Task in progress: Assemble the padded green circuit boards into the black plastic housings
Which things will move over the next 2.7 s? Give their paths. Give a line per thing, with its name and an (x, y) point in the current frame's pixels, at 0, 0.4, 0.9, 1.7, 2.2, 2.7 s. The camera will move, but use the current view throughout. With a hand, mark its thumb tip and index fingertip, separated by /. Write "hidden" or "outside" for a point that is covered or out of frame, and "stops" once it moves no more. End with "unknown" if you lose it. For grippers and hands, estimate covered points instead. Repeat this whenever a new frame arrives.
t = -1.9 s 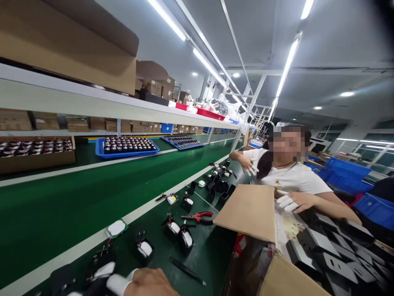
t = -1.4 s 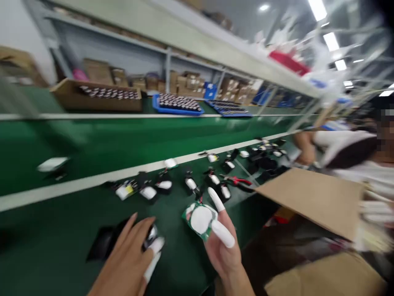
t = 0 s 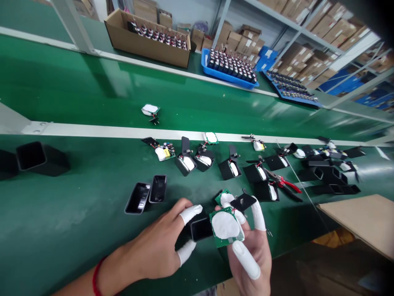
padded green circuit board with black cap: (225, 226) (223, 215) (210, 229) (208, 230) (208, 234) (204, 231)
black plastic housing: (199, 228) (201, 234) (193, 229) (192, 230) (192, 233) (196, 230)
left hand: (187, 239)/(201, 210) (198, 249)/(203, 199) (198, 240)/(198, 203) (199, 240)/(199, 204) (200, 239)/(201, 206) (199, 242)/(198, 204)
right hand: (238, 239)/(255, 200) (239, 229)/(241, 198) (211, 248)/(245, 203) (210, 246)/(232, 206) (209, 260)/(221, 220) (208, 250)/(224, 214)

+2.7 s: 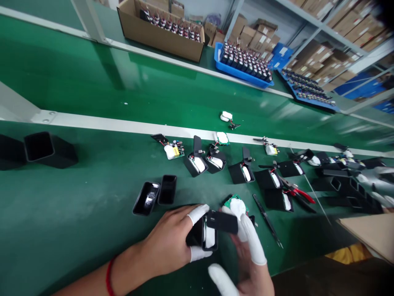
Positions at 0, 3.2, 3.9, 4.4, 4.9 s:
padded green circuit board with black cap: (209, 234) (323, 129) stops
black plastic housing: (200, 233) (318, 132) stops
padded green circuit board with black cap: (227, 117) (289, 122) outside outside (343, 284)
left hand: (206, 248)/(206, 207) (284, 125)/(281, 120) outside/(344, 98) outside/(253, 220) (225, 226)/(239, 205)

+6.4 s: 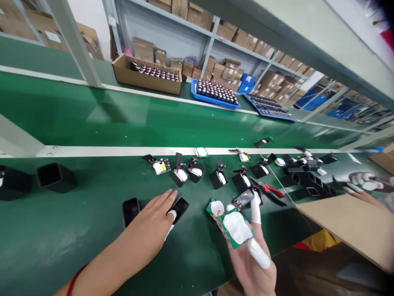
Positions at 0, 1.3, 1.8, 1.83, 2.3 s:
black plastic housing: (178, 210) (188, 229) (187, 231) stops
left hand: (155, 225)/(167, 222) (188, 233)/(197, 208) (189, 233)/(198, 206) (189, 233)/(198, 206) (186, 235)/(197, 208)

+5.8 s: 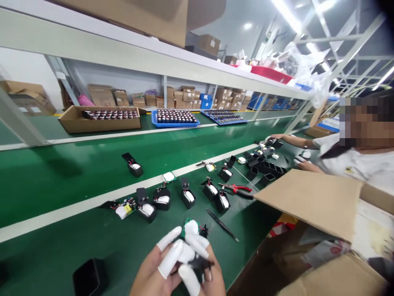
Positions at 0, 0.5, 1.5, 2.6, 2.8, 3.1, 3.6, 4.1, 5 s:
black plastic housing: (90, 278) (90, 278) (90, 278) (90, 278) (90, 278) (90, 278) (90, 278) (90, 278) (122, 282)
padded green circuit board with black cap: (187, 253) (208, 248) (224, 228) (183, 241) (160, 262) (151, 270) (129, 265) (156, 279) (151, 264)
right hand: (183, 267)/(186, 240) (223, 244)/(198, 253) (238, 222)/(225, 221) (194, 228)/(183, 228) (155, 281)/(171, 235) (142, 293)/(154, 250) (162, 291)/(168, 241) outside/(162, 253) (153, 285)/(178, 216)

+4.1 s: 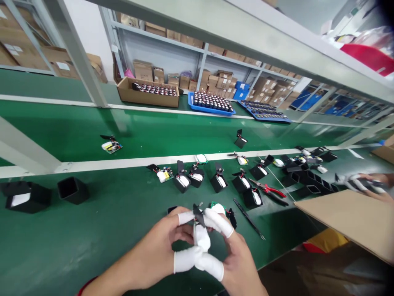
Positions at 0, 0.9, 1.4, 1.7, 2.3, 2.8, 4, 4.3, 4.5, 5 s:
black plastic housing: (173, 210) (163, 225) (160, 222) stops
padded green circuit board with black cap: (201, 235) (186, 222) (183, 223) (180, 221) (179, 220) (177, 219) (180, 223) (179, 222) (182, 225) (182, 227)
left hand: (206, 256)/(210, 232) (177, 238)/(177, 210) stops
right hand: (196, 265)/(208, 217) (188, 239)/(212, 193) (187, 242)/(196, 198) (182, 231)/(196, 202) unknown

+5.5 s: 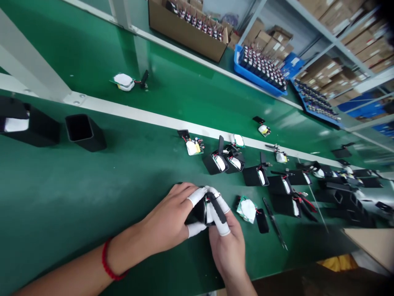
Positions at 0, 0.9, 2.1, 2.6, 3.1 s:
black plastic housing: (198, 211) (201, 210) (198, 212) (236, 219) (272, 225)
padded green circuit board with black cap: (209, 212) (210, 211) (204, 213) (243, 222) (281, 230)
left hand: (203, 220)/(207, 194) (201, 220)/(206, 195) (192, 217)/(204, 199) unknown
right hand: (213, 211)/(210, 195) (223, 211)/(219, 199) (199, 207)/(197, 188) unknown

